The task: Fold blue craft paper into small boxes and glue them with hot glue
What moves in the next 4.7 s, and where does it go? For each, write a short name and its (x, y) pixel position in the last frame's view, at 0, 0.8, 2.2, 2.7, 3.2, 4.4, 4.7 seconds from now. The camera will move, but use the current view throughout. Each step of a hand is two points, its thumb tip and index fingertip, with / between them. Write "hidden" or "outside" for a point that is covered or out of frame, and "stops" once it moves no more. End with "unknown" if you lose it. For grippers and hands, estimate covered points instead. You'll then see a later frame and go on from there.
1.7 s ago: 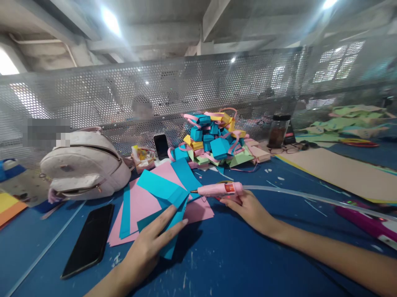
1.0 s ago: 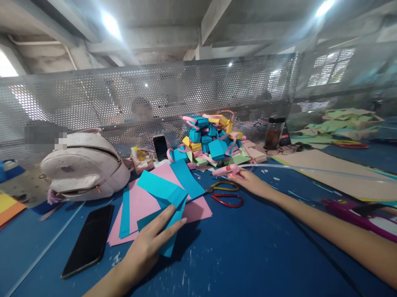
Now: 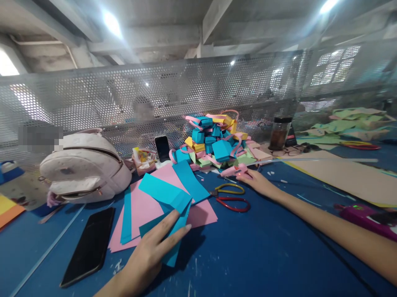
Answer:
pink hot glue gun: (237, 171) (239, 173) (245, 172) stops
folded blue craft paper: (175, 205) (173, 207) (174, 208) (183, 211) (189, 213) stops
left hand: (162, 238)/(187, 228) (161, 241)/(186, 231) (165, 242)/(188, 232) (174, 251)/(187, 229) (171, 247)/(186, 229) (172, 247)/(188, 236) (171, 246)/(188, 235)
right hand: (236, 176)/(235, 175) (247, 188)/(246, 180) unknown

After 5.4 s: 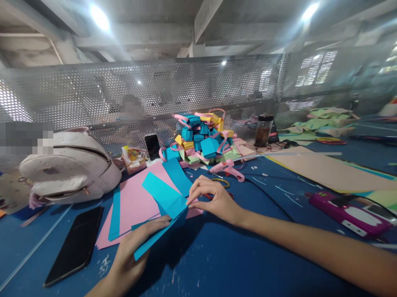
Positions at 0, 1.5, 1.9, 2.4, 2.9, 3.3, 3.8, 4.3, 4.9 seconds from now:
left hand: (153, 237)/(169, 224) (152, 239)/(168, 226) (151, 238)/(167, 225) (151, 237)/(168, 225) (152, 242)/(169, 229) (156, 247)/(171, 230) (157, 247)/(172, 230) (157, 248)/(172, 232) (151, 242)/(169, 228)
right hand: (186, 207)/(187, 205) (185, 207)/(185, 207) (184, 205)/(187, 206) (184, 210)/(184, 208) (182, 215)/(185, 215) (182, 205)/(187, 209) (182, 218)/(181, 219) (179, 220)/(182, 221) (184, 207)/(186, 209)

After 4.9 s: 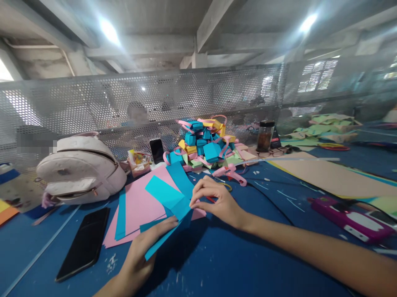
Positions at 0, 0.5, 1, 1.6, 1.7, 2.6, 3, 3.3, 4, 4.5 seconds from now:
left hand: (159, 238)/(176, 225) (158, 237)/(175, 224) (155, 236)/(174, 224) (164, 241)/(177, 226) (167, 245)/(178, 228) (168, 249)/(180, 231) (172, 254)/(181, 231) (172, 254)/(182, 231) (171, 252)/(179, 228) (166, 244)/(178, 227)
right hand: (190, 205)/(191, 207) (190, 203)/(192, 208) (191, 203)/(192, 205) (188, 218)/(187, 218) (188, 220)/(186, 220) (186, 218)/(189, 221) (187, 224)/(186, 226) (188, 224)/(188, 228) (188, 220)/(187, 221) (187, 212)/(189, 216)

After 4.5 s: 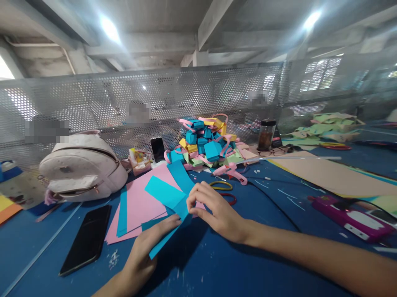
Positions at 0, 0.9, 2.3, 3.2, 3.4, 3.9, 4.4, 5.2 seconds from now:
left hand: (168, 240)/(179, 224) (167, 241)/(179, 224) (165, 238)/(179, 224) (162, 237)/(178, 224) (156, 234)/(176, 221) (157, 234)/(176, 222) (159, 235)/(177, 222) (155, 231)/(171, 216)
right hand: (188, 209)/(190, 213) (190, 199)/(194, 205) (193, 205)/(193, 210) (196, 198)/(197, 204) (197, 192)/(197, 197) (194, 197)/(194, 199) (196, 198)/(196, 205) (192, 197)/(192, 201)

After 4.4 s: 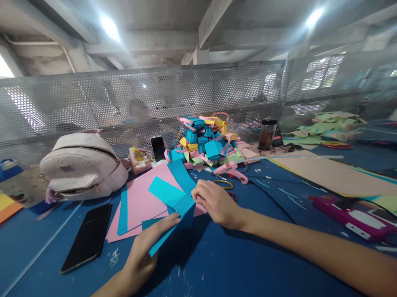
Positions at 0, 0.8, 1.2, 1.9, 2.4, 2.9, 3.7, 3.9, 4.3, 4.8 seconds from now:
folded blue craft paper: (179, 205) (172, 201) (169, 199) stops
left hand: (159, 234)/(177, 221) (156, 229)/(172, 215) (152, 227)/(167, 212) (154, 223)/(166, 207) stops
right hand: (197, 197)/(197, 204) (192, 195)/(192, 200) (190, 200)/(188, 201) (189, 206)/(195, 206) (189, 208)/(200, 207) (190, 208)/(193, 208) (191, 206)/(192, 207) (192, 205)/(190, 208) (190, 199)/(191, 205) (189, 205)/(192, 210)

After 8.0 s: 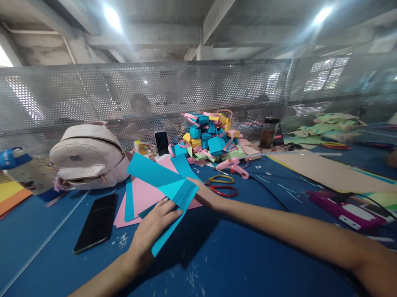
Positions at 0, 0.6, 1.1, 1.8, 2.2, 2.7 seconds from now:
folded blue craft paper: (174, 191) (178, 186) (179, 189) (183, 188) (183, 190) (180, 194)
left hand: (168, 230)/(180, 214) (176, 222)/(188, 213) (174, 216)/(189, 207) (167, 219)/(182, 195) (166, 211)/(177, 197) (166, 208)/(172, 208)
right hand: (180, 183)/(176, 183) (187, 201)/(183, 181) (199, 198)/(194, 189) (191, 211)/(186, 202) (195, 197)/(191, 199) (195, 201)/(190, 202)

